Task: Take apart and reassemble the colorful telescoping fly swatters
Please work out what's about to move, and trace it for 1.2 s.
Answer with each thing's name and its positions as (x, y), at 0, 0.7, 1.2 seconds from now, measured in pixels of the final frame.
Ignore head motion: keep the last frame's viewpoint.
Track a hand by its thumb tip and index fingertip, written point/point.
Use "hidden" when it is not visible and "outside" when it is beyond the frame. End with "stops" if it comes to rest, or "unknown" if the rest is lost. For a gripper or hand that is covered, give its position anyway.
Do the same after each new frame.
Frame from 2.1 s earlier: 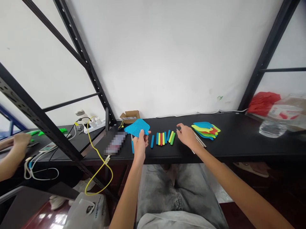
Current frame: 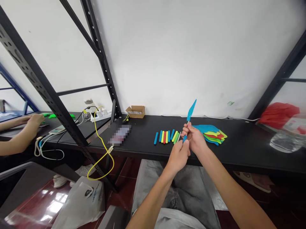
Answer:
blue mesh swatter head: (192, 109) (201, 111) (164, 124)
silver telescoping rod: (186, 129) (206, 141) (186, 158)
blue handle grip: hidden (151, 134) (158, 133)
right hand: (188, 120)/(186, 126) (202, 122)/(199, 124) (172, 135)/(172, 144)

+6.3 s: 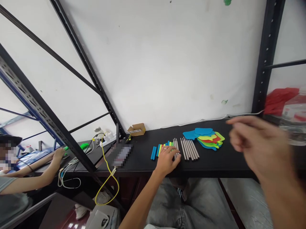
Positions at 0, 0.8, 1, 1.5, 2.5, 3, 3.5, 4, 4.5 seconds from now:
blue handle grip: (153, 153) (153, 153) (153, 153) (153, 153) (153, 153) (153, 153) (153, 153) (151, 153) (148, 148)
silver telescoping rod: hidden hidden hidden (188, 148) (185, 146) (188, 139) (189, 139) (185, 139) (194, 139)
left hand: (180, 154)/(181, 153) (153, 152)/(153, 152) (153, 152)/(152, 151) (153, 152)/(151, 155) (152, 151)/(151, 153) (152, 151)/(151, 151) (151, 152)/(151, 154) (152, 151)/(151, 154) (149, 148)/(150, 146)
right hand: (231, 125)/(226, 122) (182, 150)/(185, 147) (185, 148)/(187, 145) (189, 149)/(192, 151) (186, 149)/(190, 153) (188, 141)/(189, 146) (190, 142)/(190, 145) (187, 142)/(187, 145) (187, 142)/(188, 143)

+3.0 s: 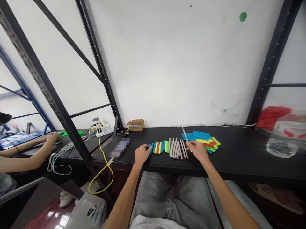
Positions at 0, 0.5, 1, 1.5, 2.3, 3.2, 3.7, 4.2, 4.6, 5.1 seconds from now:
blue handle grip: (150, 147) (150, 147) (150, 148) (149, 143) (175, 150) (173, 149) (172, 149) (172, 149) (170, 149) (169, 150)
silver telescoping rod: (187, 139) (188, 140) (184, 139) (193, 140) (193, 140) (190, 140) (189, 141) (188, 142) (181, 143) (179, 144)
left hand: (150, 147)/(149, 147) (149, 147)/(149, 149) (150, 147)/(149, 150) (149, 144)/(150, 141) (178, 150)/(179, 147) (177, 149)/(179, 146) stops
right hand: (187, 142)/(187, 146) (189, 142)/(188, 145) (186, 142)/(185, 145) (186, 142)/(186, 144) (188, 141)/(187, 143) (185, 142)/(183, 142) (189, 139)/(186, 139) (200, 134)/(198, 136) (189, 137)/(187, 140) (184, 139)/(185, 144)

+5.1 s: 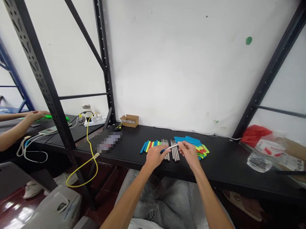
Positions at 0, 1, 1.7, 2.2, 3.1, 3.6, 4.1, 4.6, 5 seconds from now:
blue mesh swatter head: (193, 141) (191, 139) (199, 127) (199, 135) (195, 135) (194, 134) (193, 135) stops
left hand: (170, 150)/(170, 148) (169, 148)/(168, 148) (169, 149)/(169, 149) (170, 149)/(169, 148) (169, 150)/(169, 149) (170, 149)/(169, 152) (170, 149)/(167, 155) stops
right hand: (178, 142)/(178, 148) (188, 141)/(194, 137) (202, 136)/(203, 138) (189, 140)/(189, 141) (185, 140)/(183, 141) (183, 140)/(181, 141) (182, 140)/(180, 141) stops

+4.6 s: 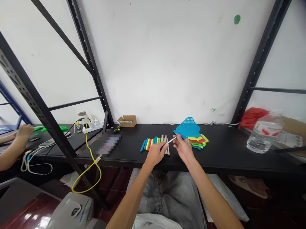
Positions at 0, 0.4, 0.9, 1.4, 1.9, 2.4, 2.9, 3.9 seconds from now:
blue mesh swatter head: (188, 128) (188, 128) (187, 128) (161, 115) (143, 130) (138, 131) (143, 130) (143, 130)
blue handle grip: (162, 148) (161, 148) (162, 148) (145, 137) hidden hidden hidden hidden
silver telescoping rod: (171, 141) (171, 141) (170, 142) (151, 130) (136, 137) (136, 137) (140, 137) (140, 138)
left hand: (168, 144)/(166, 151) (168, 144)/(166, 150) (169, 146)/(168, 146) (149, 136)/(149, 133) (134, 141)/(134, 141) (135, 143)/(136, 140) (140, 142)/(140, 140) (142, 147)/(141, 144)
right hand: (178, 134)/(177, 135) (178, 135)/(176, 136) (177, 135)/(176, 136) (168, 142)/(166, 144) (167, 143)/(165, 147) (167, 142)/(166, 146) (168, 143)/(166, 146) (170, 149)/(172, 149)

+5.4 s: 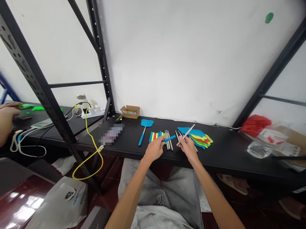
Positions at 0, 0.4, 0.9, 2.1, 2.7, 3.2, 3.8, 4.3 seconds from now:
blue handle grip: (170, 139) (171, 141) (170, 141) (170, 143) (169, 142) (169, 141) (165, 143) (164, 145)
silver telescoping rod: hidden (192, 137) (190, 138) (191, 138) (183, 138) (181, 138) (178, 140) (177, 142)
left hand: (163, 143)/(167, 140) (162, 142)/(167, 141) (162, 142)/(167, 142) (163, 145)/(167, 142) (162, 142)/(167, 141) (163, 141)/(166, 142) (168, 143)/(169, 144) (170, 145)/(171, 144)

